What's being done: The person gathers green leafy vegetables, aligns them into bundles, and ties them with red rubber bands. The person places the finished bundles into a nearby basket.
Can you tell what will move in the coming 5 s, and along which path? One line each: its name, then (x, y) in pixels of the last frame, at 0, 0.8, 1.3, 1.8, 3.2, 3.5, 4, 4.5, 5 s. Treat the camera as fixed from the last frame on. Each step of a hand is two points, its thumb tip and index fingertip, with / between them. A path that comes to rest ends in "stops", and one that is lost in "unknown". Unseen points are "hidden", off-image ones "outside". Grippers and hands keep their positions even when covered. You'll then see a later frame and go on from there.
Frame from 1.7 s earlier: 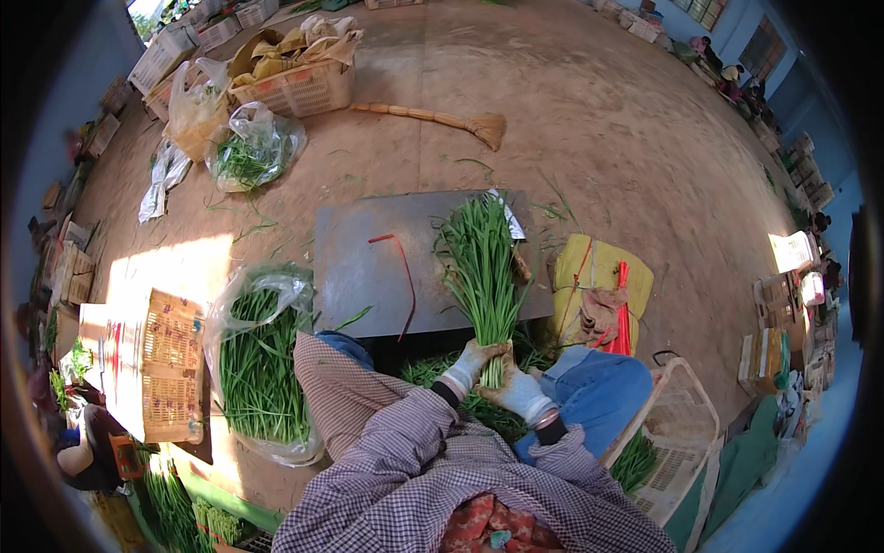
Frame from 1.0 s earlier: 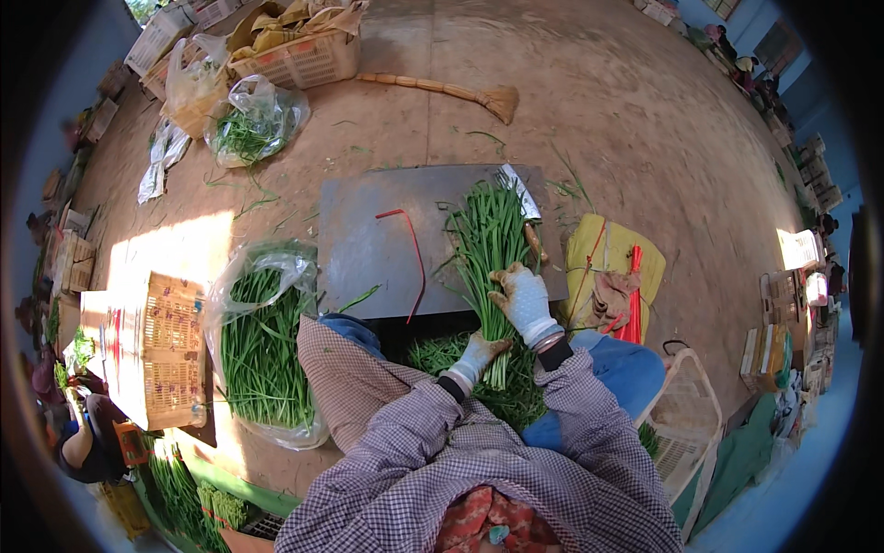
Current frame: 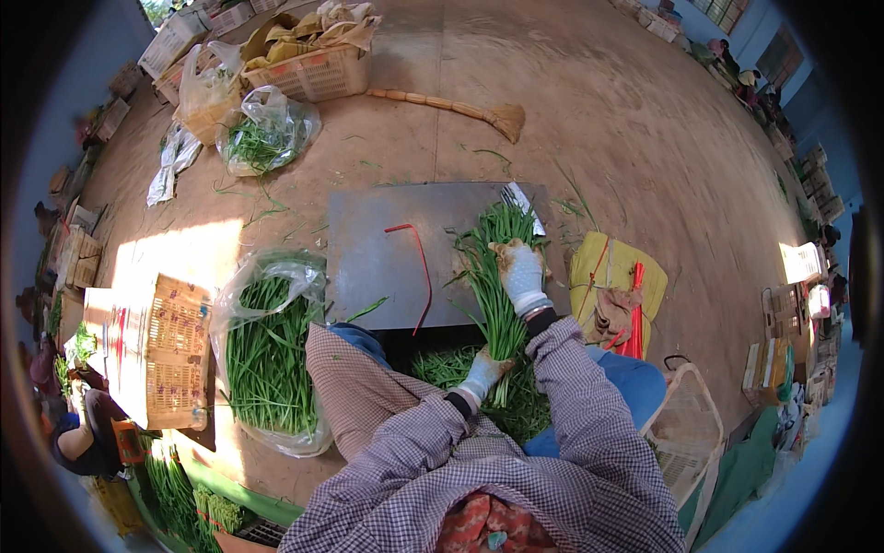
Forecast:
bunch of green garlic chives: (497, 288) (512, 290) (514, 273) (512, 288) (499, 294) (516, 275) (550, 285) (477, 205) (565, 211)
left hand: (513, 356)/(508, 343) (517, 355)/(515, 346) (521, 363)/(509, 348) (515, 361)/(513, 346) (507, 359)/(513, 360) (522, 353)/(503, 332) (510, 293)/(508, 274) (517, 259)/(518, 250) (489, 272)/(477, 251)
right hand: (502, 259)/(497, 252) (509, 215)/(511, 208) (470, 287)/(475, 285) (521, 249)/(524, 248) (526, 352)/(530, 342) (494, 326)/(518, 311) (516, 305)/(538, 274) (497, 303)/(503, 274) (569, 266)/(555, 261)

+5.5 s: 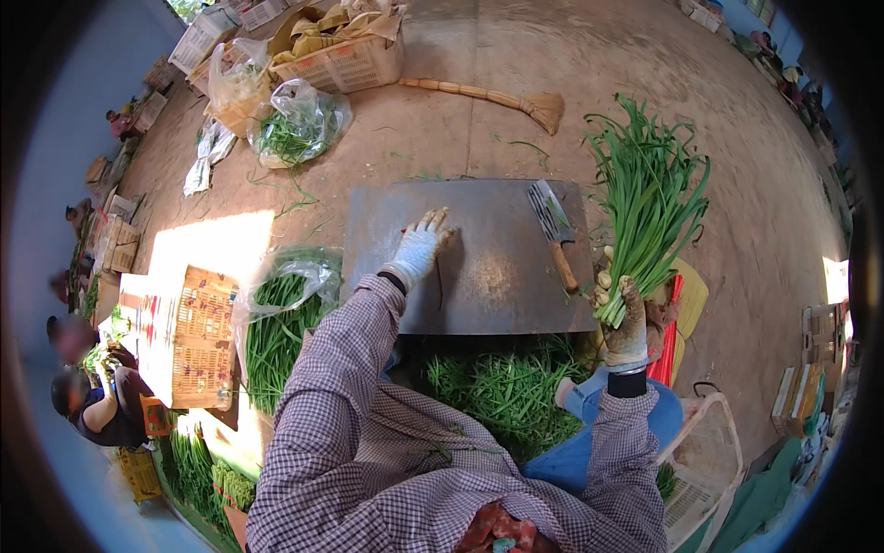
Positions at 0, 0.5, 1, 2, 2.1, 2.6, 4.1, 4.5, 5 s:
bunch of green garlic chives: (645, 207) (532, 113) (422, 244) (419, 237) stops
red tie strip: (438, 276) (485, 246) (487, 224) (465, 224) stops
bunch of green garlic chives: hidden hidden hidden hidden hidden hidden (287, 359) (282, 370) (254, 375)
left hand: (438, 247)/(449, 234) (473, 276)/(475, 277) (485, 281)/(485, 282) (344, 427)/(357, 428) (347, 421)/(357, 419) (371, 426)/(376, 422) (308, 387)/(309, 378) (306, 395)/(305, 392) (275, 389)/(252, 386)
right hand: (628, 282)/(612, 254) (527, 229)/(526, 210) (499, 272)/(495, 235) (297, 395)/(300, 374) (305, 386)/(310, 376) (297, 377)/(295, 371) (287, 378)/(279, 376) (290, 387)/(274, 390) (260, 377)/(233, 364)

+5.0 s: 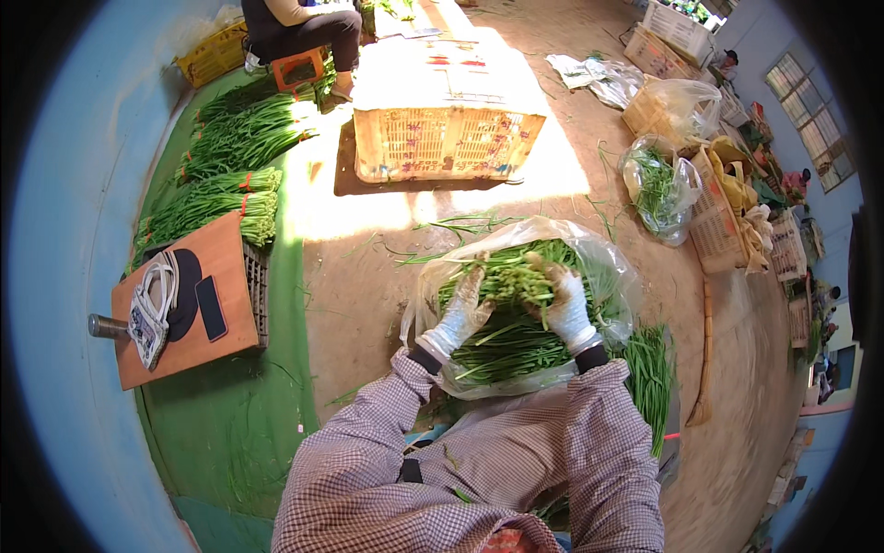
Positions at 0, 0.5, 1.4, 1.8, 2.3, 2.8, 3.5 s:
bunch of green garlic chives: (514, 281) (534, 294) (561, 286) (586, 274) (712, 255) (672, 415) (663, 387)
left hand: (491, 300)/(478, 263) (501, 305)/(505, 284) (540, 274)/(532, 255) (527, 306)/(528, 276) (515, 316)/(515, 289) (598, 399)/(658, 407) (637, 420)/(642, 423)
right hand: (527, 301)/(538, 263) (518, 299)/(506, 270) (540, 299)/(559, 254) (580, 277)/(595, 250) (806, 294)/(803, 259) (634, 499)/(677, 471) (637, 541)/(648, 527)

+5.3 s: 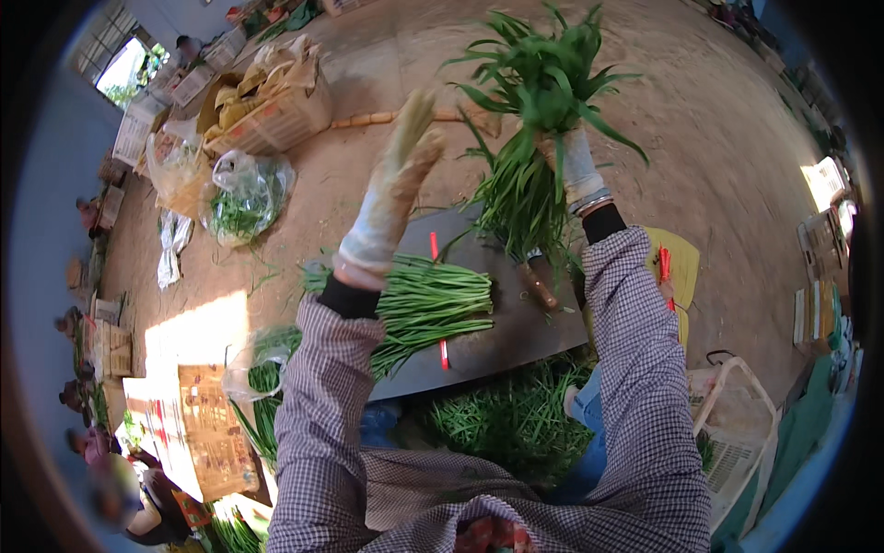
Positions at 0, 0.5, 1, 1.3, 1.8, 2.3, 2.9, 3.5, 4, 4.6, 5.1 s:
bunch of green garlic chives: (536, 138) (521, 209) (355, 447) (312, 478) (306, 506) (320, 500) (331, 501) (336, 491) (337, 493) (330, 506) (338, 496)
left hand: (437, 142)/(419, 93) (511, 326)/(479, 259) (384, 445)/(372, 414) (299, 478)/(290, 451) (289, 513)/(270, 470) (269, 512)/(250, 479) (269, 493)/(271, 492) unknown
right hand: (547, 113)/(533, 102) (511, 243)/(549, 197) (354, 491)/(348, 457) (388, 536)/(370, 525) (411, 480)/(399, 471) (511, 454)/(520, 448) (442, 473)/(432, 441) (445, 453)/(441, 441) (431, 493)/(422, 467) (421, 481)/(406, 466) (498, 458)/(494, 438)

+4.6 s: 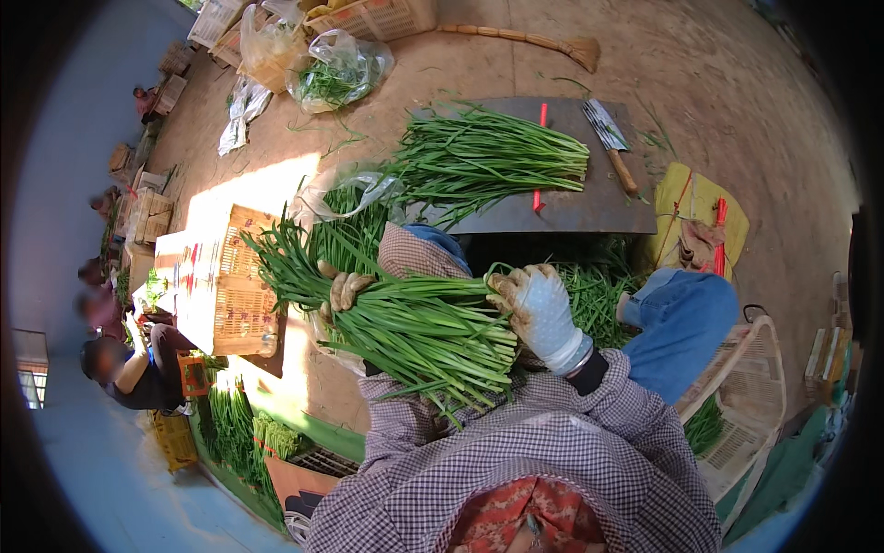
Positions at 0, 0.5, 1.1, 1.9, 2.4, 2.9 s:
bunch of green garlic chives: (391, 318) (394, 323) (396, 320) (395, 316) (380, 299) (396, 291)
left hand: (326, 304)/(326, 262) (327, 311)/(326, 269) (332, 309)/(331, 267) (324, 312)/(324, 279) (309, 306)/(319, 290) (328, 295)/(332, 285)
right hand: (502, 302)/(495, 277) (563, 321)/(562, 299) (497, 302)/(494, 279) (585, 295)/(569, 299) (576, 277)/(565, 288) (516, 306)/(498, 287)

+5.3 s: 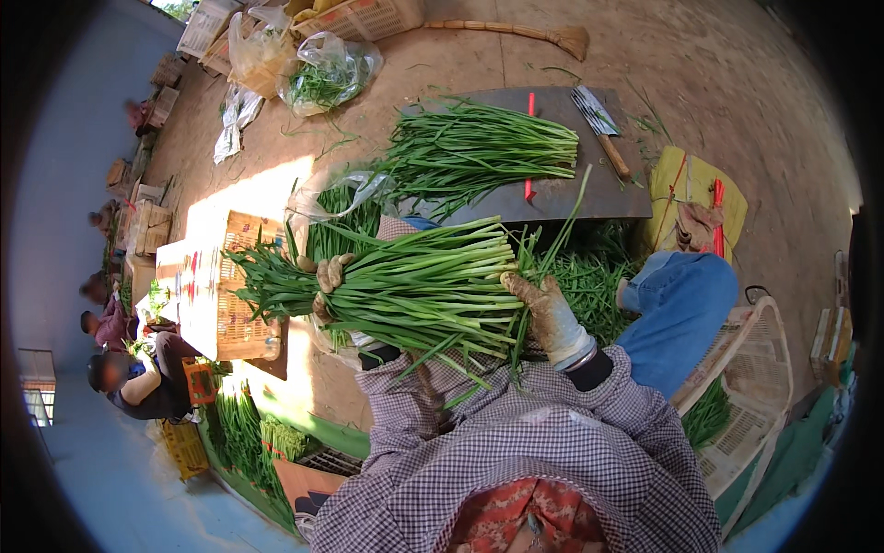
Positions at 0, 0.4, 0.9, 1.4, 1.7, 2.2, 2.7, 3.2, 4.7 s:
right hand: (512, 298)/(501, 270) (573, 256)/(560, 250) (506, 302)/(486, 281) (543, 274)/(524, 271) (509, 293)/(495, 278) (565, 283)/(550, 277) (546, 299)/(534, 297) (547, 297)/(535, 302) (564, 320)/(551, 321)

